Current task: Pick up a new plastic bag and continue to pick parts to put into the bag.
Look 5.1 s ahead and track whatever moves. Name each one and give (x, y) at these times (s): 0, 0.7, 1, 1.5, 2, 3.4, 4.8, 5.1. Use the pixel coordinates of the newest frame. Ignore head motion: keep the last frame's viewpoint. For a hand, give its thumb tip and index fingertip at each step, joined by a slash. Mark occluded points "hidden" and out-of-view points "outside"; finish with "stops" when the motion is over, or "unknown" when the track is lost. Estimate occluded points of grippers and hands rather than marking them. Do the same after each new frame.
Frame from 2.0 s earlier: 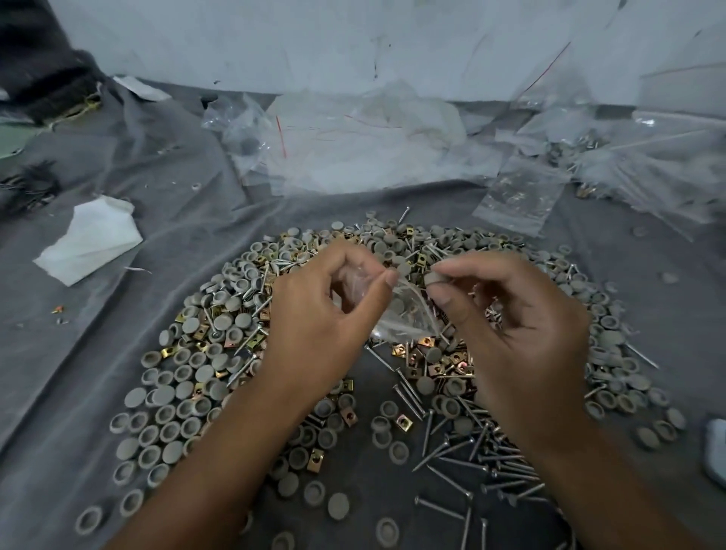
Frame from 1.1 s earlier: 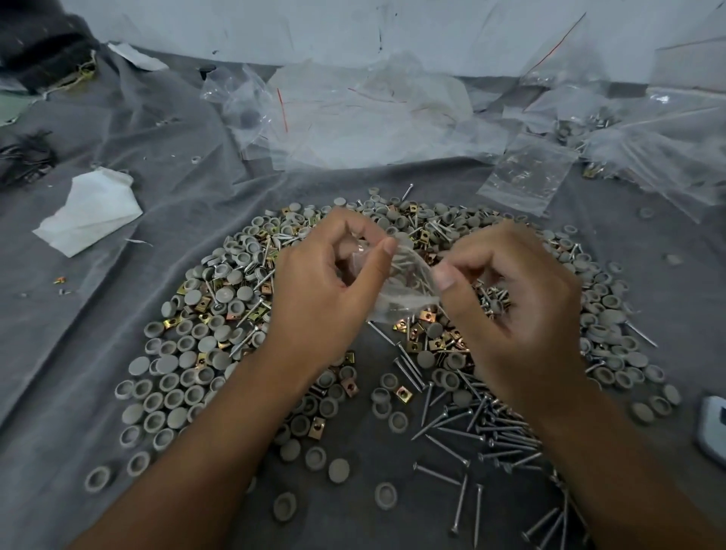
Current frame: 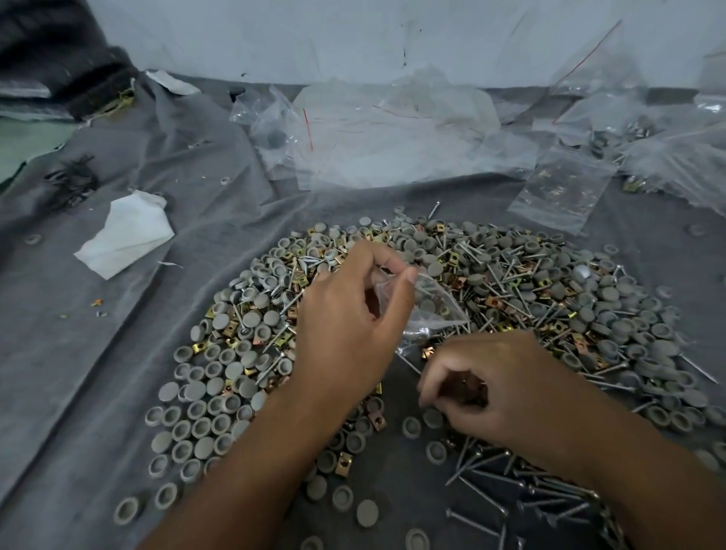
small clear zip bag: (427, 306) (432, 306) (441, 315) (439, 319) (420, 303) (428, 307) (426, 315) (423, 312)
grey plastic cap: (432, 418) (468, 328) (486, 282) hidden hidden hidden hidden hidden
left hand: (413, 261)/(405, 268) (416, 262)/(411, 267) (433, 272)/(429, 276) (436, 275)/(432, 278) (387, 245)/(394, 254) (404, 253)/(405, 265) (424, 266)/(419, 278) (412, 250)/(414, 265)
right hand: (434, 407)/(425, 403) (412, 406)/(405, 392) (487, 301)/(507, 280) (471, 301)/(487, 286) (495, 315)/(491, 283) (477, 301)/(476, 293) (445, 311)/(451, 287) (457, 304)/(455, 298)

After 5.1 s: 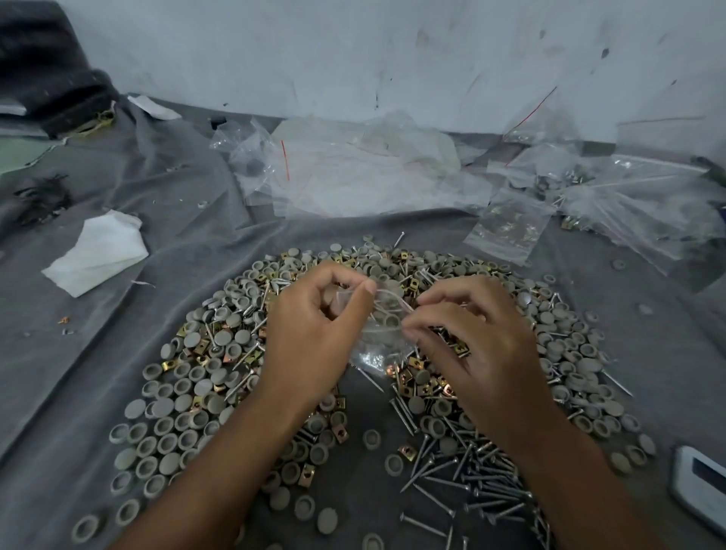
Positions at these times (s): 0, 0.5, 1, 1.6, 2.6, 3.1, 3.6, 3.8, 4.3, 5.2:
small clear zip bag: (380, 329) (353, 281) (332, 289) (362, 280) (343, 287) (384, 312) (378, 309) (379, 307) (369, 314) (373, 312)
left hand: (372, 274)/(373, 287) (312, 225)/(317, 236) (276, 247)/(317, 229) (327, 280)/(346, 267) (350, 306)/(348, 243) (358, 308)/(377, 289) (354, 320)/(364, 284) (363, 331)/(369, 285) (384, 324)/(377, 278) (386, 330)/(376, 282)
right hand: (409, 323)/(409, 317) (456, 290)/(451, 278) (424, 275)/(409, 262) (421, 279)/(420, 273) (444, 357)/(435, 343) (405, 371)/(426, 357) (437, 375)/(436, 375) (444, 349)/(428, 334) (381, 317)/(376, 298) (413, 348)/(424, 344)

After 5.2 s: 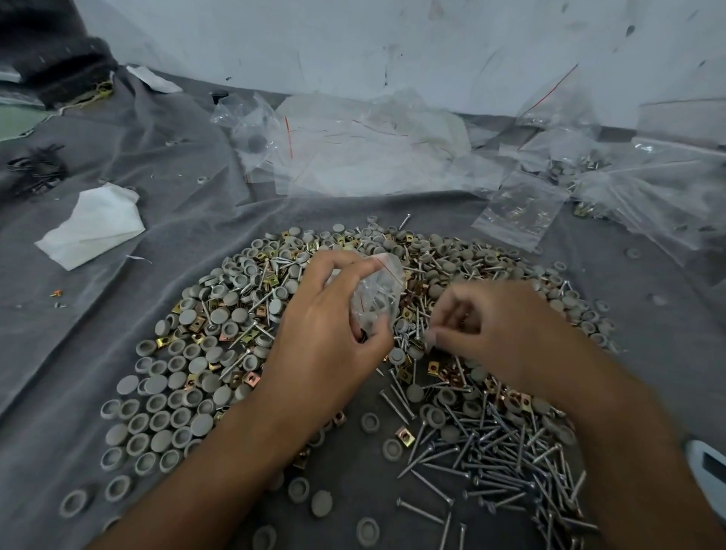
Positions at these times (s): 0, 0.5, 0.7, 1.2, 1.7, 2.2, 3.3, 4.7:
small clear zip bag: (377, 295) (382, 294) (381, 294) (382, 297) (381, 296) (377, 295) (374, 285) (371, 320)
square brass nut: hidden hidden (400, 362) (425, 297) hidden hidden (364, 295) hidden
left hand: (389, 315)/(380, 263) (391, 316)/(383, 264) (390, 318)/(380, 265) (391, 319)/(383, 263) (397, 316)/(385, 263) (395, 310)/(384, 258) (378, 294)/(370, 254) (390, 361)/(379, 276)
right hand: (417, 334)/(429, 330) (383, 373)/(410, 349) (378, 372)/(386, 338) (425, 300)/(417, 294) (412, 278)/(424, 273) (396, 287)/(411, 270) (403, 320)/(403, 320) (502, 470)/(511, 463)

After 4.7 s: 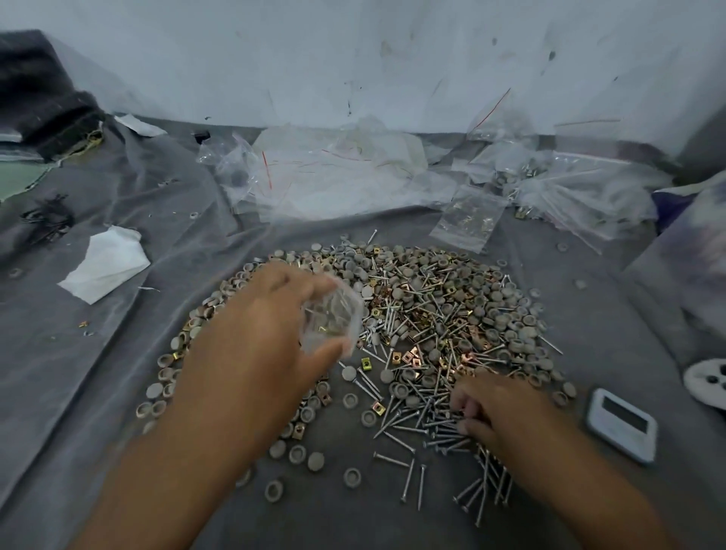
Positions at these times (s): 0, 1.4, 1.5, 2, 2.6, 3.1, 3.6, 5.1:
small clear zip bag: (334, 318) (352, 388) (356, 388) (369, 378) (390, 384) (392, 383) (394, 380) (387, 369)
left hand: (349, 344)/(337, 286) (378, 398)/(366, 337) (382, 391)/(370, 334) (388, 389)/(373, 326) (413, 405)/(390, 331) (417, 403)/(396, 332) (413, 403)/(396, 338) (376, 373)/(384, 330)
right hand: (451, 424)/(454, 415) (358, 404)/(354, 353) (363, 396)/(358, 355) (468, 387)/(470, 374) (491, 395)/(492, 400) (483, 404)/(483, 412) (421, 394)/(427, 400) (476, 429)/(476, 422)

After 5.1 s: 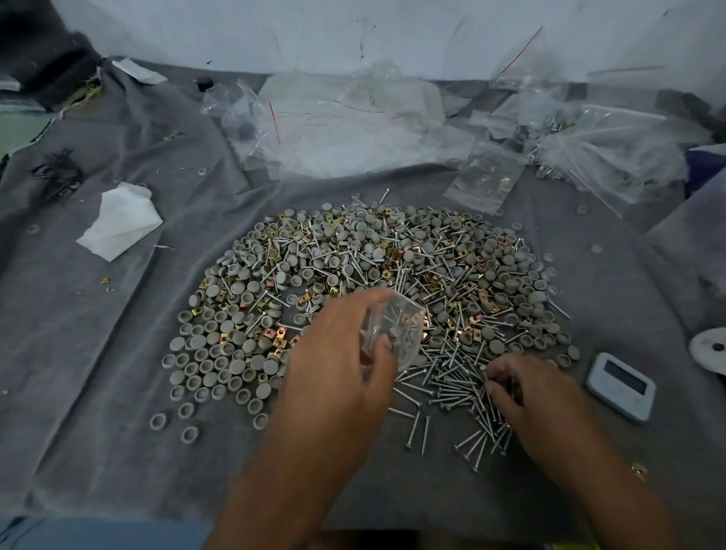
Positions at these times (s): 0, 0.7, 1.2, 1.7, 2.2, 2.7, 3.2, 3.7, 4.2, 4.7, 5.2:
small clear zip bag: (397, 331) (407, 317) (402, 316) (395, 317) (396, 315) (386, 313) (387, 304) (393, 264) (395, 265) (393, 271) (398, 265)
silver screw: hidden (454, 318) (425, 292) hidden hidden hidden hidden hidden hidden hidden hidden
left hand: (387, 334)/(396, 294) (400, 306)/(383, 271) (399, 303)/(378, 270) (392, 313)/(380, 294) (358, 294)/(346, 252) (415, 301)/(399, 250) (401, 288)/(391, 252) (404, 233)/(383, 190) (399, 237)/(375, 203) (394, 239)/(362, 214) (364, 233)/(373, 234)
right hand: (479, 386)/(479, 380) (445, 335)/(446, 333) (417, 291)/(425, 299) (429, 307)/(423, 302) (441, 273)/(465, 263) (422, 281)/(433, 272) (407, 275)/(421, 252) (412, 225)/(423, 210) (414, 230)/(407, 233) (409, 234)/(403, 229) (432, 228)/(425, 222)

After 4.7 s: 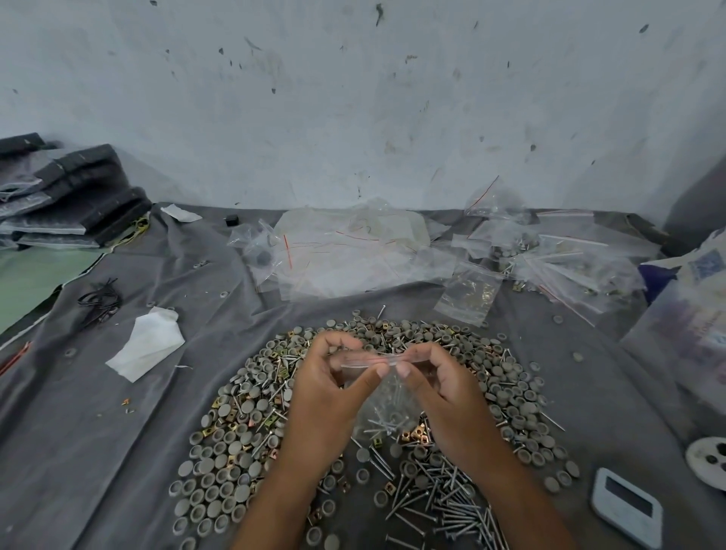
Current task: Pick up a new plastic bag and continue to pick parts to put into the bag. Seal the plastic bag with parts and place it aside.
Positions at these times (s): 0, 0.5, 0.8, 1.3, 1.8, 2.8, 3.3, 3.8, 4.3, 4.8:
small clear zip bag: (388, 397) (392, 392) (391, 392) (385, 407) (380, 411) (387, 411) (397, 410) (493, 327) (553, 275) (594, 240)
left hand: (387, 370)/(361, 346) (363, 363)/(370, 362) (362, 362)/(371, 367) (371, 366)/(377, 370) (369, 375)/(374, 376) (356, 386)/(364, 387) (364, 390)/(373, 391) unknown
right hand: (399, 363)/(395, 359) (417, 360)/(412, 354) (415, 362)/(411, 356) (384, 366)/(386, 367) (380, 372)/(380, 374) (426, 368)/(422, 377) (436, 369)/(435, 381) unknown

